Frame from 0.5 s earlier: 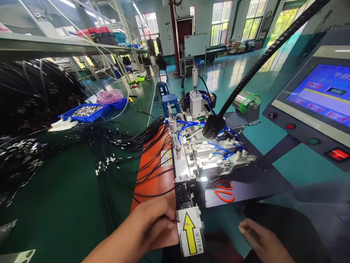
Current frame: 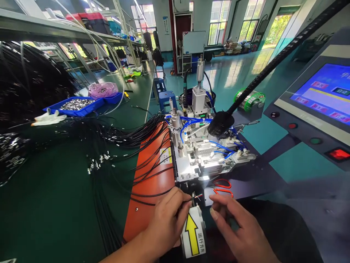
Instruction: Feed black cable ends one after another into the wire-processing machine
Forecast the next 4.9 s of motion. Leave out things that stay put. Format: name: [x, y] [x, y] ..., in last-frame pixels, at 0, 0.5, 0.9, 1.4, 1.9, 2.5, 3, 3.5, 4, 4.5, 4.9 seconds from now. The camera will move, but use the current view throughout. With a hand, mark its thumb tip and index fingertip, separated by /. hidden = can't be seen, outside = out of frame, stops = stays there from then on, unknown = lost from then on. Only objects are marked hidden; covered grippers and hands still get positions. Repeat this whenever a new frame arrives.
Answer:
right hand: [215, 212]/[210, 201] [209, 213]/[203, 195] [208, 213]/[201, 193] [206, 214]/[199, 193] [207, 213]/[201, 191] [207, 216]/[200, 192] [205, 208]/[198, 200] [201, 200]/[199, 204] [200, 203]/[197, 206] [194, 201]/[194, 202] [194, 199]/[195, 203]

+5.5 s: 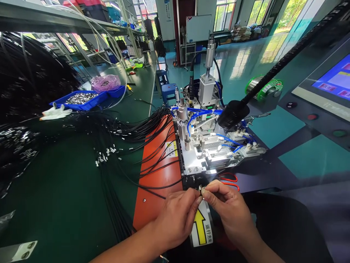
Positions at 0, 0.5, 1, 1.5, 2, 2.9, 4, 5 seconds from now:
left hand: [198, 202]/[199, 208] [198, 202]/[199, 208] [192, 198]/[200, 192] [187, 192]/[198, 191] stops
right hand: [203, 192]/[204, 198] [209, 187]/[209, 194] [207, 186]/[210, 198] [203, 183]/[206, 194] [203, 182]/[203, 192] [202, 182]/[204, 192] [202, 190]/[204, 200] [205, 188]/[206, 196]

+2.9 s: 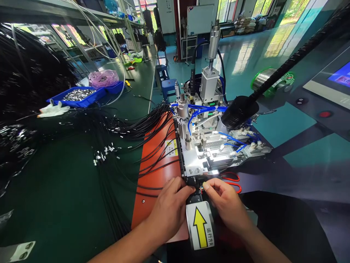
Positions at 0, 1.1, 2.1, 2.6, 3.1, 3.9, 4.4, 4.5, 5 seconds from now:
black cable with stripped end: [147, 195] [148, 194] [148, 194] [148, 194] [148, 194] [144, 194] [149, 187] stops
black cable with stripped end: [161, 262] [161, 262] [161, 262] [161, 262] [161, 262] [147, 247] [139, 240] [138, 239] [161, 230]
left hand: [185, 194]/[196, 192] [187, 195]/[196, 193] [186, 195]/[196, 193] [187, 194]/[196, 194] [187, 194]/[196, 194] [183, 200]/[189, 197] [156, 189]/[168, 181] [133, 175]/[142, 167] [159, 211]/[166, 212]
right hand: [203, 182]/[205, 193] [203, 191]/[205, 201] [206, 189]/[207, 198] [208, 188]/[201, 185] [207, 187]/[203, 190] [207, 184]/[207, 192] unknown

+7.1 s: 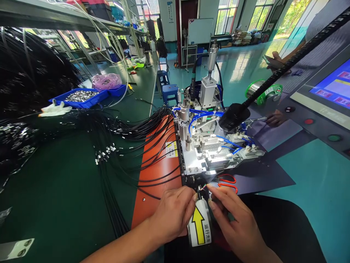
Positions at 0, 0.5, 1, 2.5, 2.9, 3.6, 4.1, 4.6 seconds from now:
right hand: [214, 204]/[207, 188] [213, 201]/[205, 186] [214, 201]/[206, 187] [207, 194]/[204, 195] [206, 194]/[202, 197] [208, 191]/[207, 193] [203, 197]/[203, 196] [203, 195]/[204, 198]

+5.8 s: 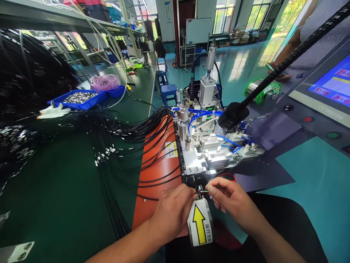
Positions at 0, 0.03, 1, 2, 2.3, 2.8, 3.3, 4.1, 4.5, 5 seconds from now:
left hand: [194, 197]/[195, 199] [194, 197]/[195, 199] [194, 198]/[194, 203] [188, 194]/[197, 190] stops
right hand: [208, 188]/[207, 194] [207, 188]/[207, 195] [207, 188]/[206, 191] [204, 183]/[205, 193] stops

